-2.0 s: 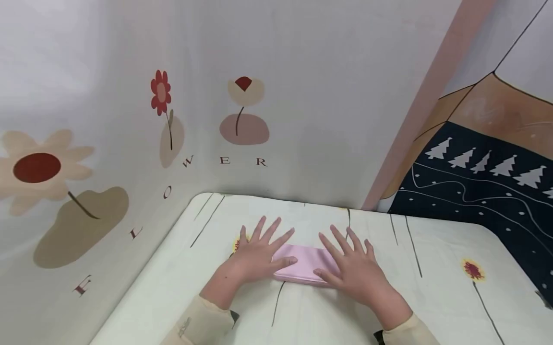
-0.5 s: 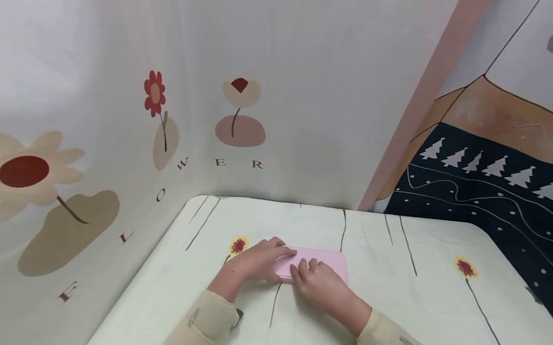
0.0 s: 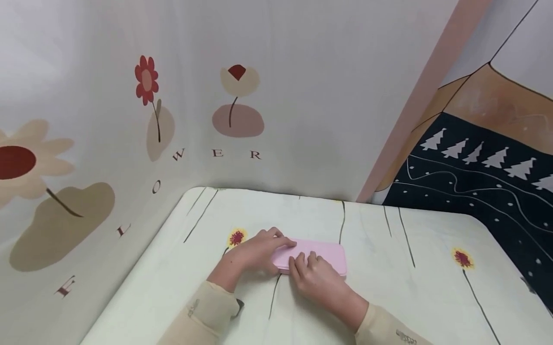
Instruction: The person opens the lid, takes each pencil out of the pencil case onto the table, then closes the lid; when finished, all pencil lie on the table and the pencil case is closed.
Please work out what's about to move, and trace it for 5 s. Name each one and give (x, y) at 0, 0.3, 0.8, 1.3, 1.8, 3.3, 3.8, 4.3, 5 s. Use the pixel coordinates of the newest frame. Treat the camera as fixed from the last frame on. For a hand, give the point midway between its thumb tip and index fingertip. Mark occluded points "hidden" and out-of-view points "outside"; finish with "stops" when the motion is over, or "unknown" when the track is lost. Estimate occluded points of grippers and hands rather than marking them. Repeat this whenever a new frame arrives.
left hand: (278, 258) (279, 258) (277, 256) (269, 246) (270, 247) (272, 255) unknown
right hand: (288, 264) (288, 262) (292, 257) (304, 224) (300, 220) (293, 251) stops

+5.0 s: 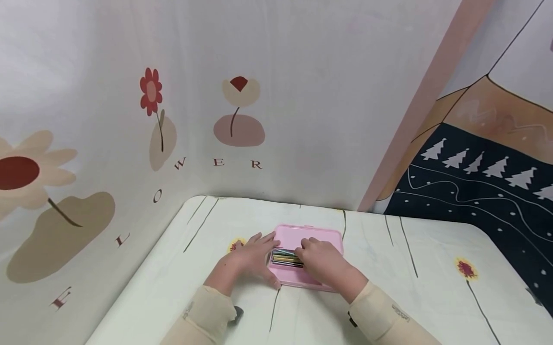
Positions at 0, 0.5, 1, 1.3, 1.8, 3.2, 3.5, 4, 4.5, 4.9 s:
teal striped pencil: (305, 258) (330, 247) (368, 256) (374, 267) (375, 274) stops
right hand: (294, 260) (314, 248) (358, 245) (366, 253) (365, 261) (297, 262) (296, 262) stops

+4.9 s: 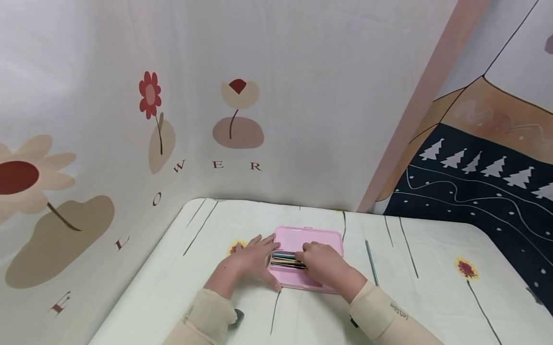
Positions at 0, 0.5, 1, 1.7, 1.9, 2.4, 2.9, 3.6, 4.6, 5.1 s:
tan striped pencil: hidden (303, 258) (309, 258) (349, 247) (363, 257) (379, 270) stops
right hand: (294, 266) (295, 267) (302, 264) (336, 247) (349, 249) (368, 262) (369, 265) (355, 255) (298, 262) (295, 264)

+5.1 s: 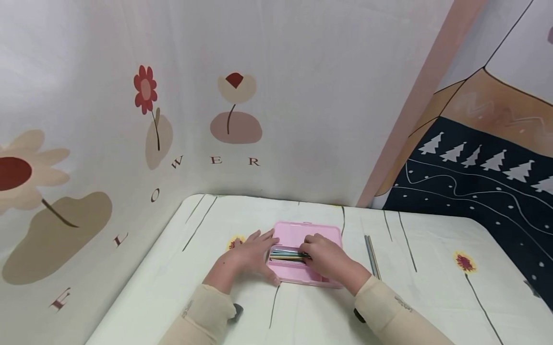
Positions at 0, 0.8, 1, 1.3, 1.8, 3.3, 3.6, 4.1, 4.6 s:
yellow striped pencil: hidden (302, 256) (303, 255) (309, 252) (335, 245) (385, 274) (385, 273) (379, 265) (379, 265)
right hand: (294, 259) (298, 258) (299, 257) (303, 255) (329, 247) (372, 262) (371, 262) (366, 255) (313, 253)

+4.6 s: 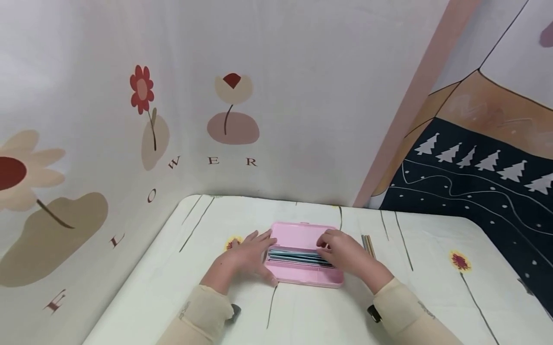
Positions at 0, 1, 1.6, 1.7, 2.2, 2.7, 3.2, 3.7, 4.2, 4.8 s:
blue striped pencil: hidden hidden (303, 254) (306, 253) (323, 249) (347, 252) (366, 257) (381, 266) stops
right hand: (310, 253) (291, 259) (293, 258) (296, 256) (315, 252) (335, 248) (354, 252) (370, 259) stops

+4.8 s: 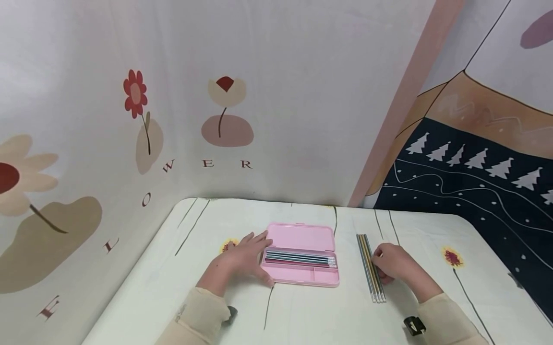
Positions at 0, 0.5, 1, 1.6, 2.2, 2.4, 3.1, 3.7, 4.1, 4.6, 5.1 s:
light blue striped pencil: hidden hidden hidden hidden hidden hidden (298, 255) (314, 248) (336, 250) (364, 255) (379, 267)
right hand: (366, 262) (336, 252) (295, 258) (287, 259) (285, 261) (285, 262) (286, 260) (302, 251) (325, 247) (355, 245) (369, 256)

